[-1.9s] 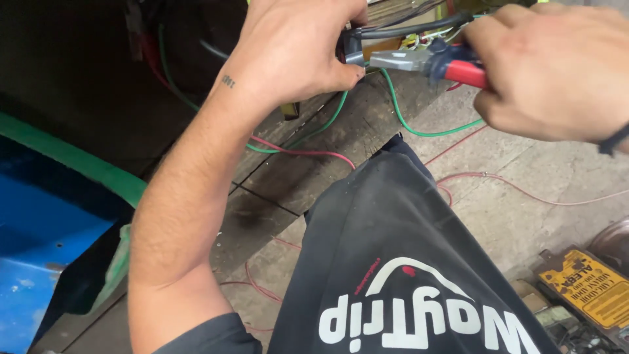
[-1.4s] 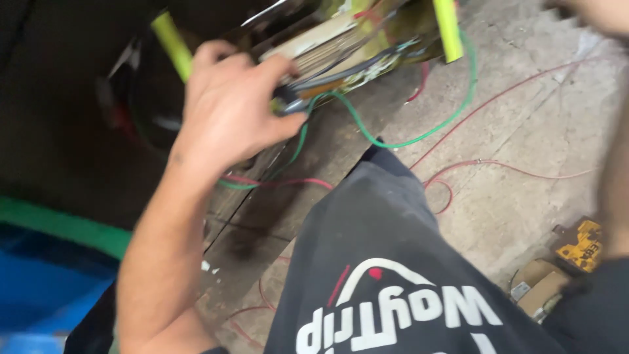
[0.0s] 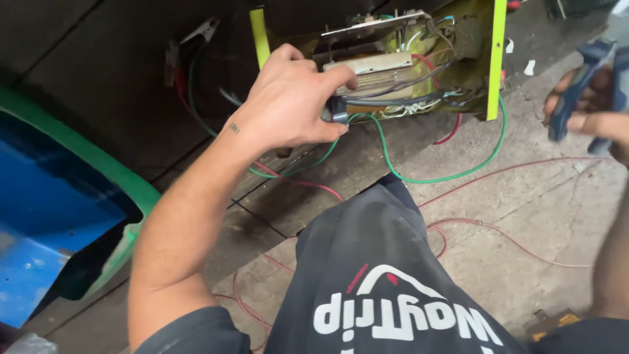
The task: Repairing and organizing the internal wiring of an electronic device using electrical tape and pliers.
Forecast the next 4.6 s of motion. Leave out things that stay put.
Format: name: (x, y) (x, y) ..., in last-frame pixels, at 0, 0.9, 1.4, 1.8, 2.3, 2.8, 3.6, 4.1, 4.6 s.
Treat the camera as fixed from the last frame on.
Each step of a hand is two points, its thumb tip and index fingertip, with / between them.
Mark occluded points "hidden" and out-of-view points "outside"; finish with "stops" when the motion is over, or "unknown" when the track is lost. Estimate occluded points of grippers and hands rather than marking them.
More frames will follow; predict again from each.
blue-handled cutting pliers: (596, 84) (400, 108) (389, 109) (383, 109) (372, 113) (364, 112) (347, 174) stops
roll of black electrical tape: (336, 109) (335, 112) (334, 114) (334, 111) (334, 113) (334, 113) (330, 130) (319, 127) (321, 129)
thick black cable: (388, 101) (385, 95) (375, 93) (376, 88) (375, 93) (372, 90) (378, 89) (337, 88) (352, 83)
left hand: (343, 130)/(347, 87) (338, 131)/(348, 92) (340, 132)/(349, 93) (339, 131)/(347, 91) (340, 135)/(357, 88) (338, 139)/(355, 87) (324, 145)/(354, 81) (314, 141)/(354, 49) (319, 147)/(359, 54)
right hand: (566, 117)/(550, 88) (425, 144)/(424, 122) (420, 130)/(415, 108) (417, 125)/(414, 106) (419, 135)/(408, 112) (404, 129)/(404, 110) (355, 166)/(362, 153) (330, 98)/(347, 101) (331, 105)/(352, 94)

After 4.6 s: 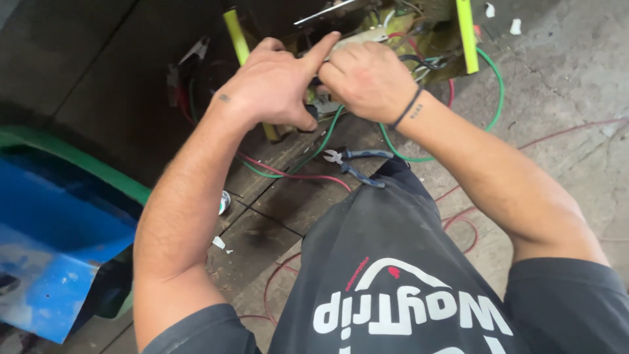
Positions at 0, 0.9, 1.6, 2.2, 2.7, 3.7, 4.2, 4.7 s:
roll of black electrical tape: (311, 111) (354, 132) (353, 120) stops
thick black cable: (334, 64) (374, 64) (342, 69) (315, 73) (342, 56) (401, 20) outside outside
left hand: (312, 130)/(335, 34) (361, 101)/(364, 42) (410, 40)/(392, 35) (415, 51)/(432, 24) (427, 58)/(437, 61) (431, 57)/(441, 50) (441, 49)/(431, 43) (449, 46)/(443, 55)
right hand: (317, 88)/(336, 74) (344, 148)/(350, 115) (377, 108)/(381, 96) (427, 68)/(416, 76) (513, 36)/(519, 30) (496, 14)/outside (502, 14)/outside outside

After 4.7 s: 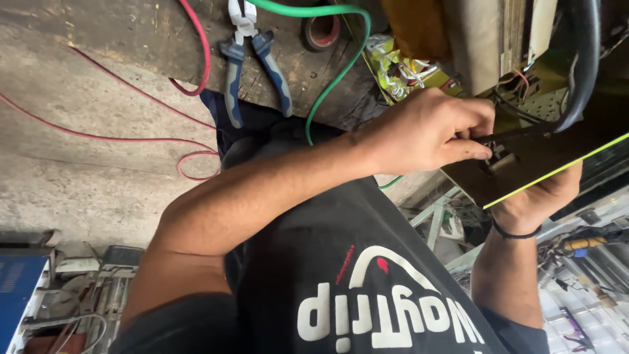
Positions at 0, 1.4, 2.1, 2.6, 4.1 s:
thick black cable: (586, 59) (567, 102) (600, 82) (498, 41) (507, 50)
left hand: (489, 155)/(474, 150) (475, 143)/(435, 139) (474, 147)/(469, 139) (476, 144)/(475, 138) (504, 156)/(504, 144)
right hand: (543, 148)/(551, 137) (551, 124)/(562, 141) (544, 136)/(553, 149) (495, 159)/(510, 139) (505, 178)/(509, 173)

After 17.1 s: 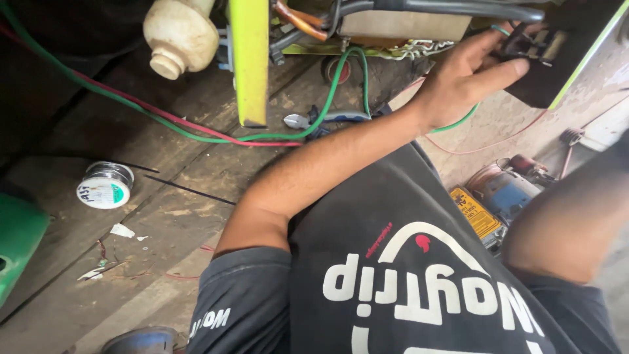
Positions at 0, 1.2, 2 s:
green-handled screwdriver: hidden (608, 56) (551, 72)
thick black cable: (442, 8) outside (412, 41)
left hand: (524, 66)/(536, 30) (540, 56)/(533, 40) (529, 49)/(496, 40)
right hand: (627, 70)/(600, 71) (612, 34)/(571, 29) (520, 50)/(526, 49)

